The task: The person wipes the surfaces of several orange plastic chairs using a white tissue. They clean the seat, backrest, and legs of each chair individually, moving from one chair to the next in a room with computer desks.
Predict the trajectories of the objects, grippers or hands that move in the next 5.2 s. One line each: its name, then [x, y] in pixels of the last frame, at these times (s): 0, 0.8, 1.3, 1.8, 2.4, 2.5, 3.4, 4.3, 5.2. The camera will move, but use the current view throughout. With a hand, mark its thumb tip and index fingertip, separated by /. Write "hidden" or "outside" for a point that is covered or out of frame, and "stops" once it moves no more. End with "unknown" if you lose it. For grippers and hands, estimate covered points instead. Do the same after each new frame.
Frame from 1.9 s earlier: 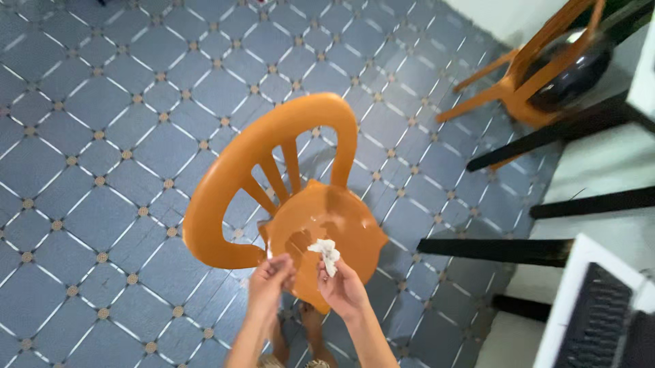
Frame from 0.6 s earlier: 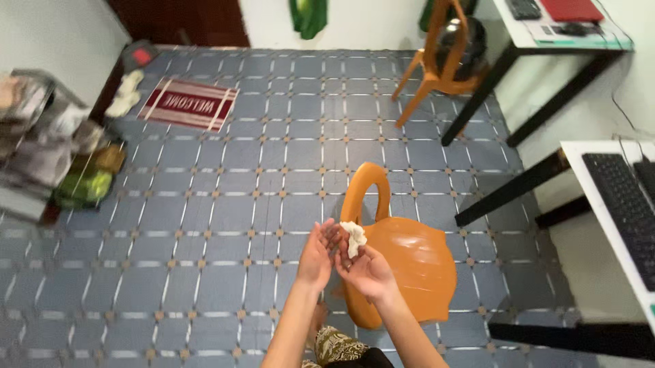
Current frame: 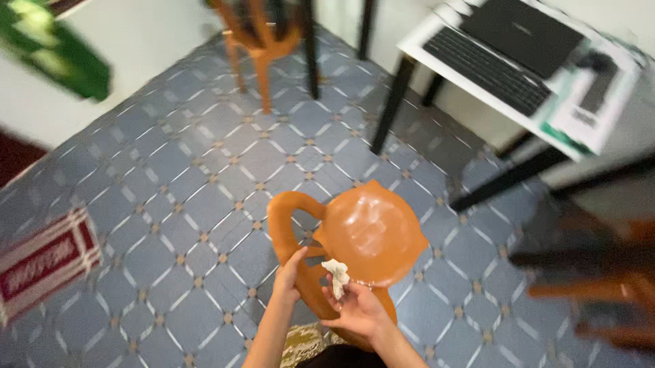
crumpled white tissue: [337, 275] [476, 235] [508, 193] [479, 100] [481, 79] [478, 82] [371, 105] [437, 215] [421, 318]
orange plastic chair: [343, 250] [429, 203] [457, 174] [451, 97] [452, 74] [450, 77] [501, 149] hidden hidden
orange plastic chair: [261, 31] [261, 31] [261, 31] [261, 31] [261, 31] [261, 31] [261, 31] [379, 194] [384, 305]
glossy black helmet: [268, 10] [268, 10] [268, 10] [268, 10] [268, 10] [268, 10] [268, 10] [268, 10] [448, 281]
left hand: [304, 249]/[305, 249] [417, 215]/[404, 206] [442, 178]/[434, 173] [438, 82]/[435, 93] [451, 56]/[444, 69] [449, 59]/[442, 71] [315, 107]/[318, 110] [420, 234]/[409, 241] outside
right hand: [346, 280]/[333, 274] [479, 242]/[479, 234] [512, 199]/[510, 193] [483, 104]/[483, 101] [487, 80]/[487, 78] [485, 84]/[484, 82] [378, 109]/[375, 102] [449, 217]/[439, 213] [429, 314]/[421, 313]

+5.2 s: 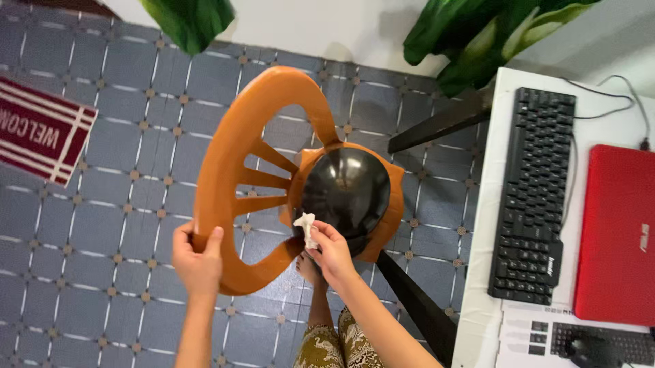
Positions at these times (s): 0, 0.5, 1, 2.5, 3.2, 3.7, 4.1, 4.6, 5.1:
crumpled white tissue: [306, 228] [223, 153] [273, 142] [301, 168] [272, 146] [256, 175] [289, 200] [286, 196] [289, 68]
orange plastic chair: [287, 189] [262, 130] [266, 125] stops
glossy black helmet: [346, 196] [307, 136] stops
left hand: [219, 228]/[204, 225] [210, 164]/[188, 153] [215, 134]/[198, 117] [257, 171]/[261, 173] [252, 168]/[262, 172] [250, 176]/[240, 161] [224, 213]/[195, 213] [237, 177]/[215, 165] [278, 95]/[284, 93]
right hand: [315, 230]/[310, 225] [224, 165]/[223, 155] [270, 146]/[272, 142] [302, 168]/[302, 166] [271, 152]/[273, 147] [266, 190]/[265, 183] [289, 213]/[286, 208] [297, 203]/[293, 197] [302, 88]/[296, 80]

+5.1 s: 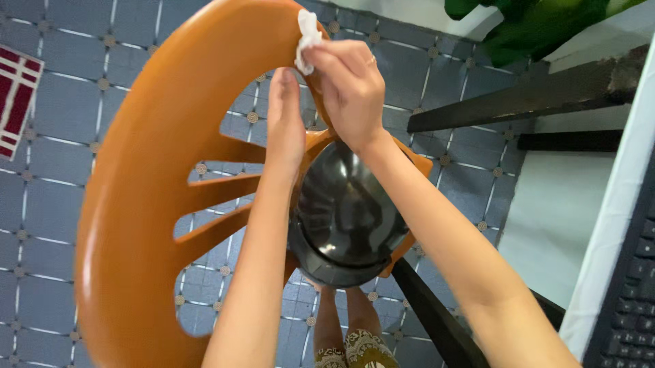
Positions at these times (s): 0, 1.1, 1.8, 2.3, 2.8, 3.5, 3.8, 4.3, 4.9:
crumpled white tissue: [307, 39] [321, 115] [265, 29] [260, 108] [164, 92] outside outside outside outside
orange plastic chair: [261, 179] [261, 179] [261, 179] [261, 179] [261, 179] outside outside outside outside
glossy black helmet: [348, 213] [348, 213] [348, 213] [348, 213] [348, 213] outside outside outside outside
left hand: [285, 83]/[292, 70] [281, 100]/[305, 97] [247, 162]/[258, 143] [209, 235]/[191, 217] [142, 165]/[85, 154] outside outside outside outside
right hand: [326, 75]/[317, 62] [337, 130]/[326, 123] [290, 48]/[279, 36] [259, 120]/[262, 115] [180, 105]/[181, 93] outside outside outside outside

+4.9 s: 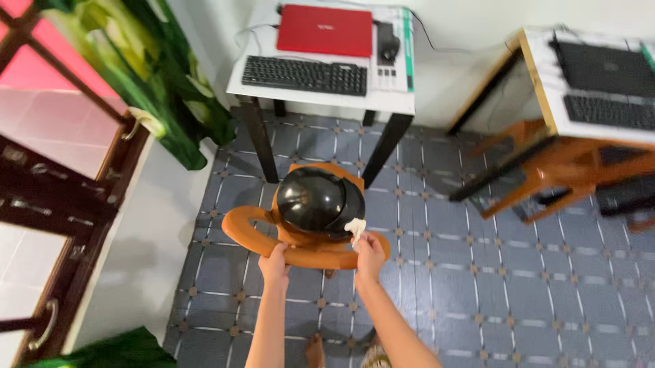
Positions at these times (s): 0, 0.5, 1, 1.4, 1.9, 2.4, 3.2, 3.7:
crumpled white tissue: [355, 229] [342, 211] [322, 205] [345, 239] [373, 214] [364, 165] [355, 220] [456, 304]
orange plastic chair: [309, 230] [302, 211] [295, 204] [315, 225] [328, 215] [323, 186] [321, 178] [321, 178]
glossy black helmet: [318, 201] [310, 186] [307, 174] [328, 190] [333, 176] [324, 150] [325, 160] [325, 160]
left hand: [283, 244]/[280, 241] [277, 221]/[274, 219] [264, 216]/[262, 216] [279, 246]/[280, 244] [307, 234]/[303, 223] [308, 186]/[305, 182] [341, 216]/[353, 218] [454, 314]/[463, 300]
right hand: [362, 238]/[359, 233] [350, 217]/[348, 214] [326, 214]/[326, 210] [350, 247]/[351, 243] [379, 221]/[379, 217] [370, 171]/[369, 167] [363, 229]/[360, 223] [457, 312]/[455, 302]

